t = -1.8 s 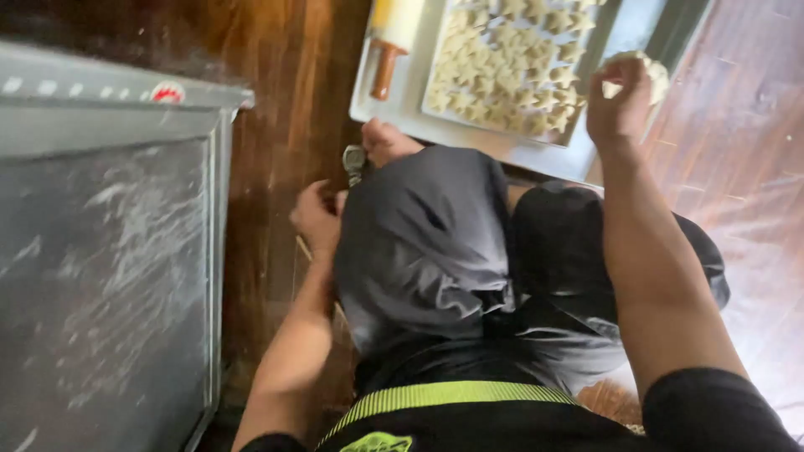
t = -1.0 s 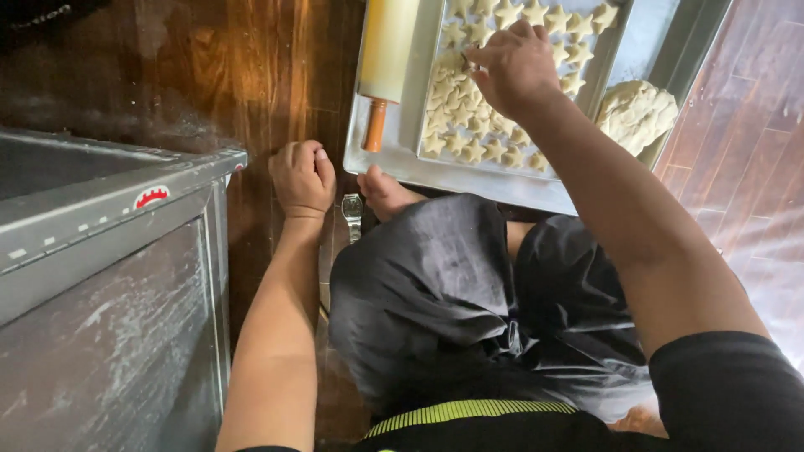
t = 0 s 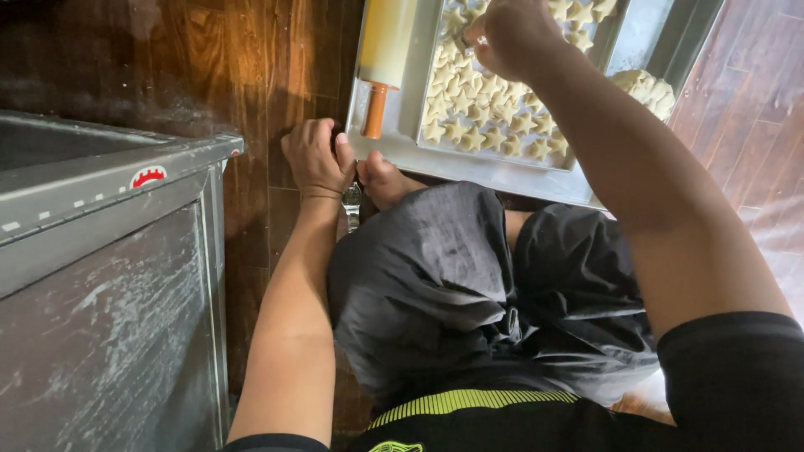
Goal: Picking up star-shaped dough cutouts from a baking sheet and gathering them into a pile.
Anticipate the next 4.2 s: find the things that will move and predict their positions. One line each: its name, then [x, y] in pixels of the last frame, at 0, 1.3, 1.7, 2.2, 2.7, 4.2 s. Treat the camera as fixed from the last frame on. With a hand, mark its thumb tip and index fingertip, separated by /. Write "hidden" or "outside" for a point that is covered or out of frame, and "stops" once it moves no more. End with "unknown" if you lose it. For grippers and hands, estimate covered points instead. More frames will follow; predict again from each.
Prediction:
small metal star cutter: [464, 41] [518, 18] [510, 27] [502, 36] [495, 43] hidden
right hand: [487, 50]/[471, 36] [545, 2]/[521, 1] [469, 39]/[454, 35] [460, 37]/[460, 38] [487, 48]/[487, 41] [476, 44]/[473, 38]

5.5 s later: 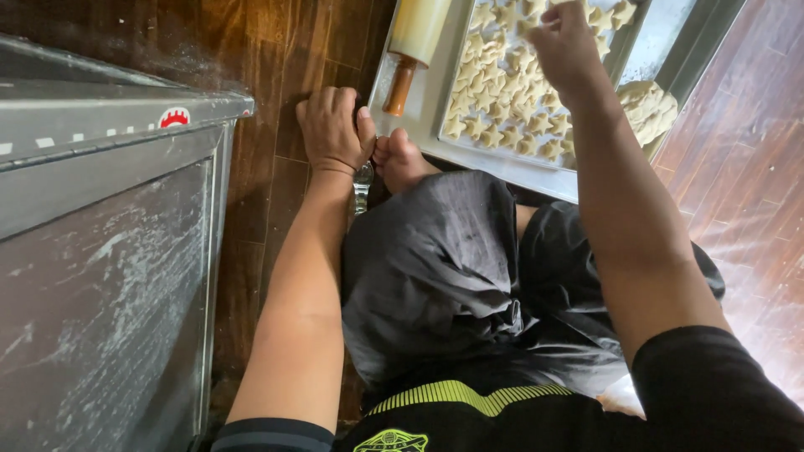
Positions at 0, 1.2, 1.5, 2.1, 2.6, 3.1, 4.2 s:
small metal star cutter: hidden [517, 91] [492, 50] [487, 47] [482, 47] [478, 47] [470, 44]
right hand: [533, 30]/[544, 17] [508, 109]/[511, 81] [493, 64]/[491, 31] [496, 65]/[485, 29] [489, 64]/[483, 28] [486, 58]/[484, 36] [479, 51]/[478, 46]

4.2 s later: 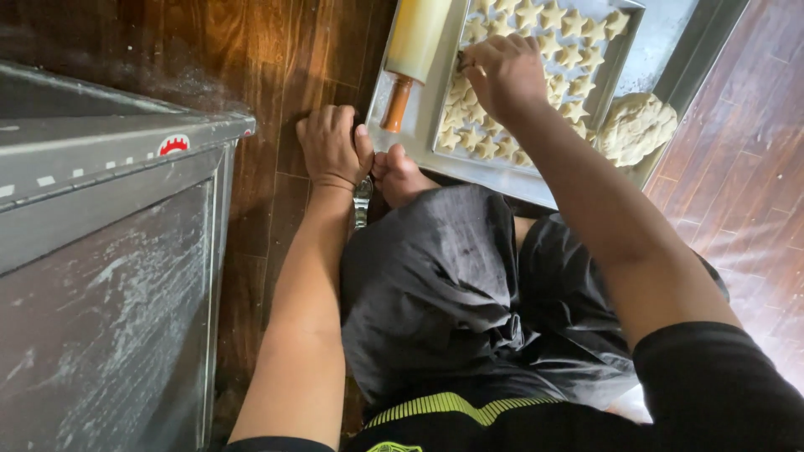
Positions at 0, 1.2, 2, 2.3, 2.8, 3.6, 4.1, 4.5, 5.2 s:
small metal star cutter: [464, 60] [465, 57] [515, 35] [539, 25] [527, 47] [512, 77] [498, 108] [487, 133] hidden
right hand: [472, 67]/[472, 62] [478, 55]/[467, 48] [491, 51]/[489, 25] [543, 33]/outside [498, 64]/[500, 46] [504, 79]/[496, 53] [497, 66]/[485, 65] [476, 129]/[476, 98] [503, 71]/[506, 79]

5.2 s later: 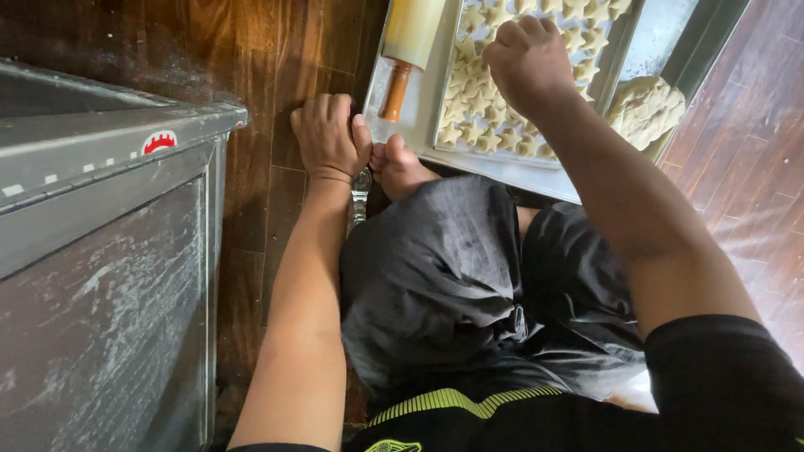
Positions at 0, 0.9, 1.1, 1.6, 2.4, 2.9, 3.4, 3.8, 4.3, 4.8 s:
small metal star cutter: hidden [483, 113] [503, 89] [510, 31] [498, 56] [490, 72] [491, 68] [492, 65] [491, 90] [491, 115]
right hand: [500, 53]/[502, 61] [475, 109]/[476, 83] [495, 87]/[495, 67] [505, 44]/[490, 26] [490, 56]/[491, 56] [476, 78]/[476, 56] [491, 66]/[494, 63] [484, 73]/[480, 50] [473, 64]/[475, 40] [480, 103]/[477, 101]

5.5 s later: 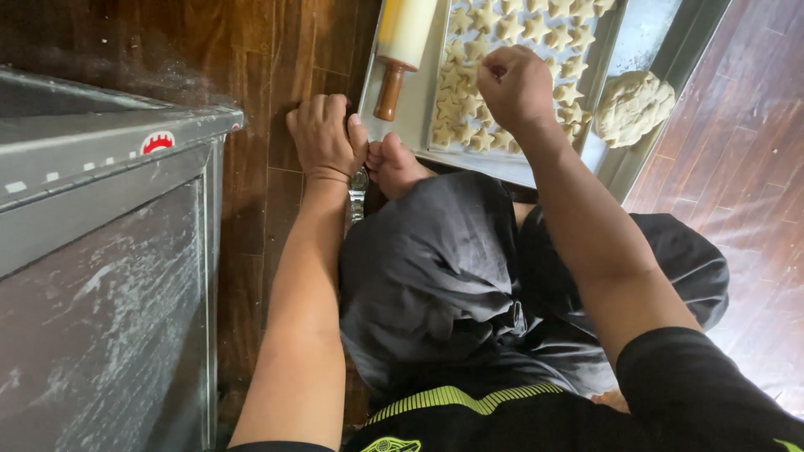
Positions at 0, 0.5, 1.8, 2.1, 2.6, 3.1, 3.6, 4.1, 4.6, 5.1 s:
small metal star cutter: [495, 94] [503, 81] hidden hidden [478, 55] [492, 52] [508, 48] [526, 44] [503, 58] [658, 94]
star-shaped dough cutout: hidden hidden hidden hidden hidden hidden hidden [484, 41] [478, 56] [448, 64]
left hand: [359, 117]/[348, 106] [359, 119]/[347, 108] [356, 119]/[344, 108] [358, 121]/[345, 110] [370, 110]/[368, 95] [433, 160]/[427, 160] [432, 160]/[427, 151] [465, 49]/[467, 17] [476, 56]/[480, 65] [447, 76]/[448, 56]
right hand: [488, 71]/[486, 72] [483, 77]/[482, 72] [472, 66]/[470, 59] [485, 62]/[490, 73] [477, 61]/[479, 50] [478, 49]/[489, 47] [504, 51]/[505, 42] [497, 51]/[495, 32] [485, 64]/[497, 29] [640, 98]/[649, 82]

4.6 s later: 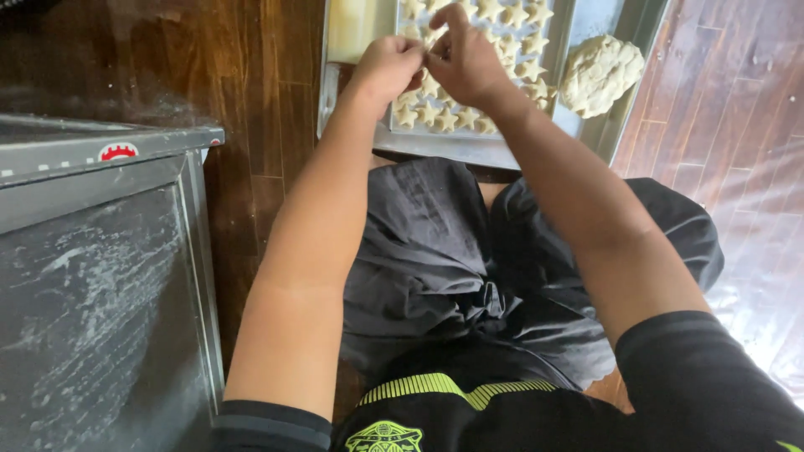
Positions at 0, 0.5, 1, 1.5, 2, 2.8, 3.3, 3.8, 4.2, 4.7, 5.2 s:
small metal star cutter: [440, 50] [617, 53] hidden hidden hidden [618, 59] [618, 59] [618, 59] [618, 59] [574, 59] [531, 58]
star-shaped dough cutout: [425, 53] [405, 66] hidden hidden hidden hidden hidden hidden hidden hidden hidden
left hand: [421, 53]/[429, 60] [406, 76]/[404, 58] [400, 71]/[403, 61] [421, 51]/[421, 46] [419, 64]/[419, 57] [418, 46]/[427, 36] [411, 68]/[418, 66] [407, 85]/[421, 54] [421, 83]/[430, 73] [455, 122]/[460, 121] [554, 268]/[545, 270]
right hand: [434, 58]/[437, 24] [605, 61]/[614, 42] [587, 81]/[631, 30] [566, 89]/[587, 49] [556, 86]/[572, 57] [481, 52]/[484, 55] [484, 53]/[486, 58] [480, 44]/[469, 40] [479, 51]/[472, 49] [579, 42]/[597, 25] [521, 71]/[527, 42]

